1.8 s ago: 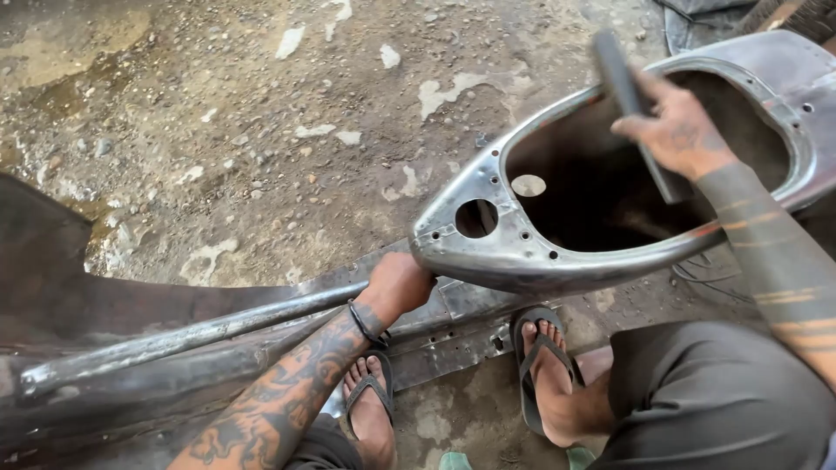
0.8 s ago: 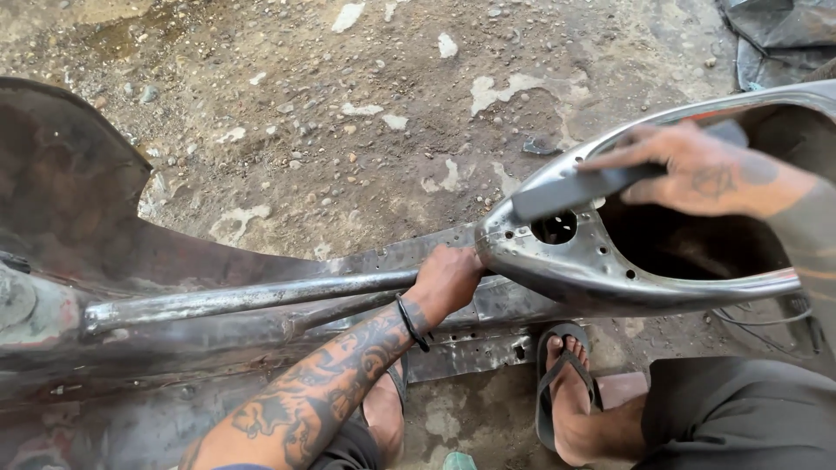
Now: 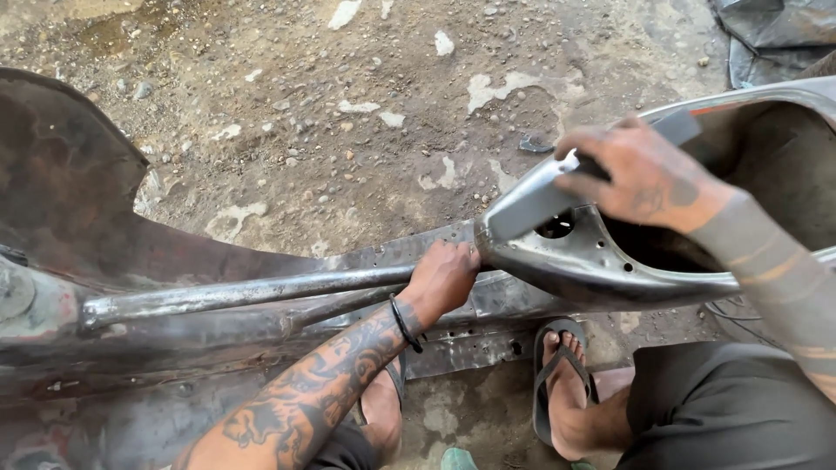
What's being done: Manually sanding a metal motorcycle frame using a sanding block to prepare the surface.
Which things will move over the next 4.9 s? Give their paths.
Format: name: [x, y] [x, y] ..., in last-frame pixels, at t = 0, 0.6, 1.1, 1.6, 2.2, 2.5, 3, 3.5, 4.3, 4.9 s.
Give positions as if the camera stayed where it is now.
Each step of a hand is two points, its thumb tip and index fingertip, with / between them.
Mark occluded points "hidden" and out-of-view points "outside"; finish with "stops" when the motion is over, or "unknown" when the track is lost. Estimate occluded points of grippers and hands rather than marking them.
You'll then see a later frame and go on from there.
dark gray long-handled wire brush: [585, 176] [596, 175] [590, 211] [594, 182] [571, 176] [564, 151] [511, 202] [513, 220] [504, 224] [492, 233]
left hand: [460, 267]/[468, 268] [461, 267]/[462, 274] [459, 266]/[474, 257] [454, 250]/[453, 231] [502, 248]/[496, 197] [490, 244]/[484, 201] [482, 272]/[464, 230] [427, 283]/[424, 267] [421, 269]/[422, 266] [422, 269]/[424, 264]
right hand: [553, 180]/[556, 166] [563, 173]/[585, 156] [552, 236]/[559, 206] [550, 199]/[565, 149] [588, 120]/[601, 95] [655, 82]/[656, 23] [518, 168]/[519, 163] [518, 195]/[541, 179] [507, 205]/[524, 194] [494, 209]/[503, 198]

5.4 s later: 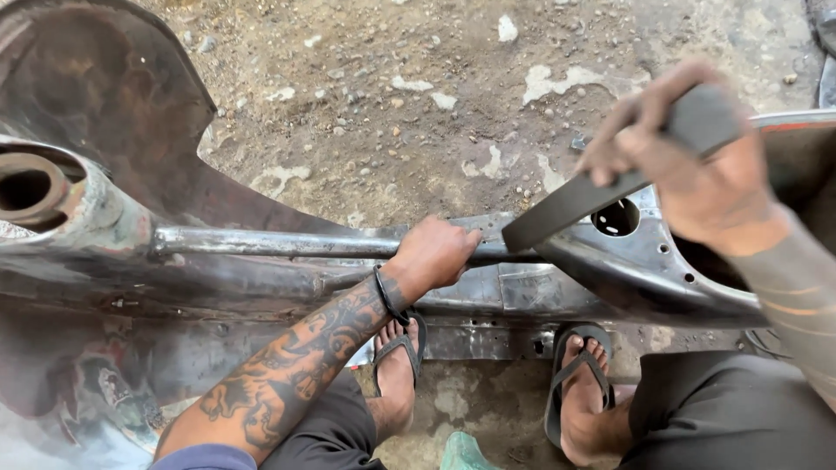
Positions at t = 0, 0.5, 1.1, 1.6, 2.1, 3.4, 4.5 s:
dark gray long-handled wire brush: [604, 187] [575, 199] [569, 207] [509, 211] [587, 196] hidden outside
left hand: [454, 249]/[461, 251] [453, 247]/[461, 251] [452, 248]/[461, 252] [454, 251]/[461, 253] [453, 249]/[461, 253] [523, 311]/[535, 226] [498, 317]/[502, 281]
right hand: [629, 141]/[645, 128] [582, 169]/[603, 150] [557, 184]/[577, 170] [482, 210]/[492, 205] [575, 186]/[600, 160] unknown

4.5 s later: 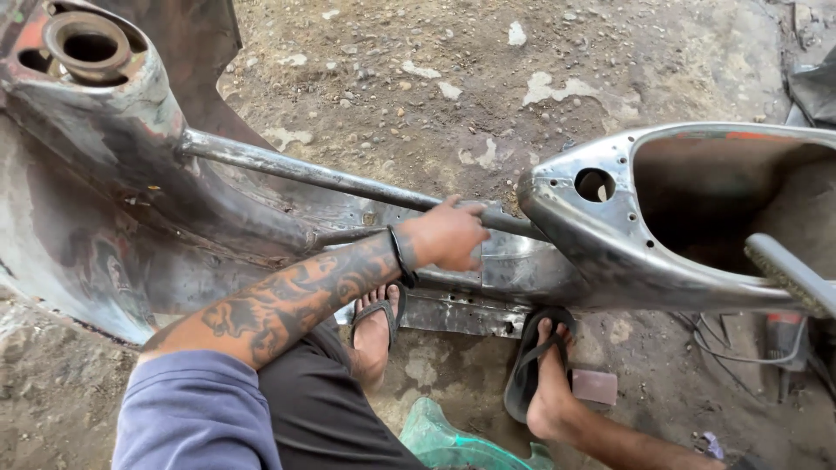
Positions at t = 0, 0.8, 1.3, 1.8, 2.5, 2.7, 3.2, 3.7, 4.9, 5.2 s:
dark gray long-handled wire brush: [803, 278] [516, 281] [498, 233] [503, 259] [522, 242] [516, 225] [514, 220] [512, 223] [511, 217] [521, 231]
left hand: [483, 271]/[489, 243] [535, 248]/[513, 205] [510, 180]/[501, 155] [508, 209]/[496, 180] [531, 187]/[518, 165] [529, 171]/[518, 147] [522, 165]/[505, 137] [526, 168]/[506, 136] [522, 163]/[509, 130] [531, 185]/[518, 151]
right hand: [592, 335]/[604, 340] [505, 343]/[517, 302] [499, 274]/[505, 237] [505, 308]/[512, 271] [525, 294]/[529, 254] [518, 278]/[524, 237] [522, 268]/[522, 228] [525, 266]/[520, 231] [514, 267]/[517, 231] [528, 288]/[529, 253]

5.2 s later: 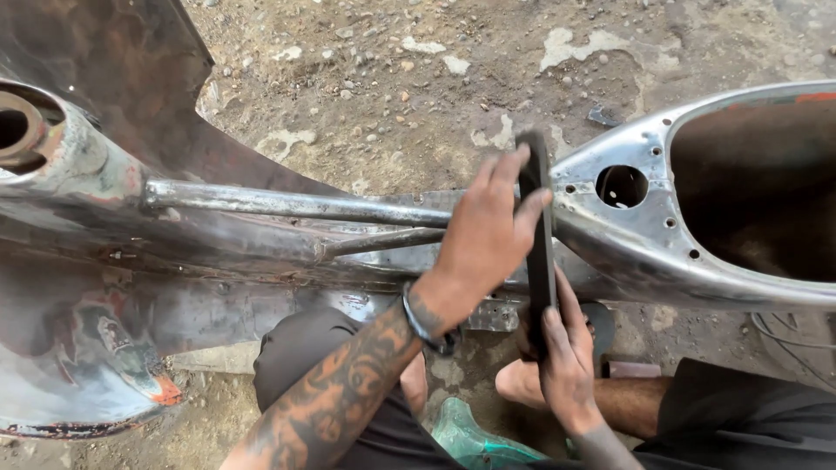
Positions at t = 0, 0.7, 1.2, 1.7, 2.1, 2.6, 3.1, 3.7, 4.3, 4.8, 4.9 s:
dark gray long-handled wire brush: [539, 245] [527, 217] [523, 213] [524, 221] [527, 249] [531, 258] [528, 246] [647, 299] [734, 229] [665, 159] [666, 128]
left hand: [547, 194]/[529, 152] [534, 163]/[513, 124] [528, 162]/[513, 127] [527, 173]/[514, 139] [522, 207]/[509, 175] [520, 212]/[506, 186] [515, 209]/[505, 180] [610, 218]/[620, 179] [608, 143]/[611, 137] [603, 187]/[588, 158] [581, 214]/[561, 181]
right hand: [550, 310]/[551, 264] [539, 285]/[540, 238] [533, 276]/[536, 235] [534, 288]/[533, 246] [541, 309]/[544, 269] [551, 313]/[552, 276] [544, 315]/[549, 272] [662, 366]/[649, 336] [744, 206]/[751, 212] [641, 128]/[667, 152] [654, 100]/[673, 118]

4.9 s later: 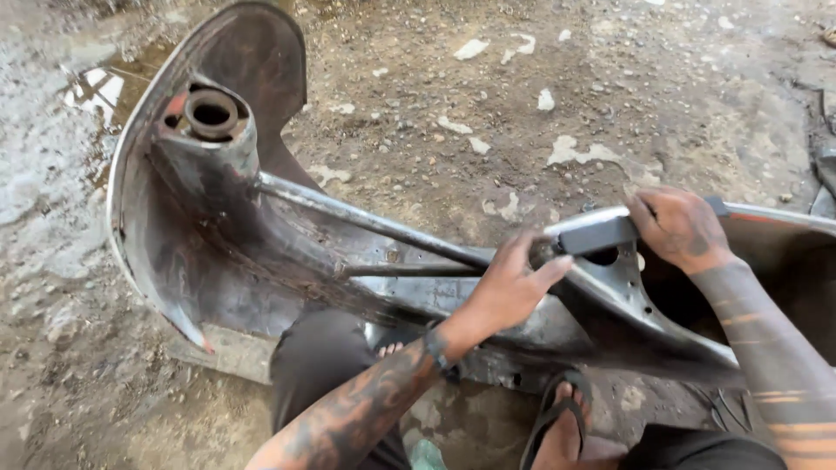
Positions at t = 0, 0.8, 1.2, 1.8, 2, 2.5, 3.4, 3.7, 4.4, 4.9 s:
dark gray long-handled wire brush: [637, 226] [606, 235] [594, 236] [622, 199] [579, 242] [596, 237] [645, 225] [626, 244] [605, 259] [604, 258]
left hand: [570, 260]/[558, 242] [564, 246]/[540, 229] [545, 230]/[522, 209] [456, 276]/[456, 265] [463, 281]/[458, 270] [465, 287]/[462, 273] stops
right hand: [630, 204]/[644, 220] [590, 220]/[603, 226] [571, 213]/[581, 220] [585, 191]/[607, 205] [553, 224]/[568, 232] [564, 229]/[575, 227] [615, 208]/[629, 219] [599, 224]/[615, 233] [584, 236]/[603, 248] [582, 238]/[597, 249]

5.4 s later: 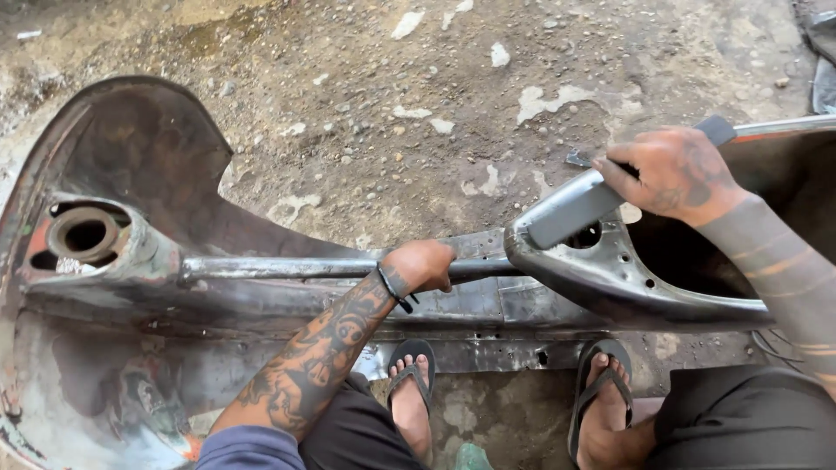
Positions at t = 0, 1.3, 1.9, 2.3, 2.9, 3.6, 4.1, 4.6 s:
dark gray long-handled wire brush: [627, 184] [608, 196] [599, 207] [610, 201] [636, 188] [622, 175] [618, 190] [583, 225]
left hand: [451, 292]/[446, 270] [453, 291]/[443, 273] [453, 289]/[442, 272] [448, 290]/[444, 269] [446, 288]/[444, 271] [448, 285]/[441, 273] [443, 277]/[442, 272] [442, 275]/[441, 272]
right hand: [590, 171]/[605, 179] [583, 178]/[605, 187] [576, 188]/[600, 195] [589, 181]/[614, 195] [615, 164]/[640, 189] [598, 162]/[619, 178] [591, 171]/[622, 196] [562, 203]/[590, 216]

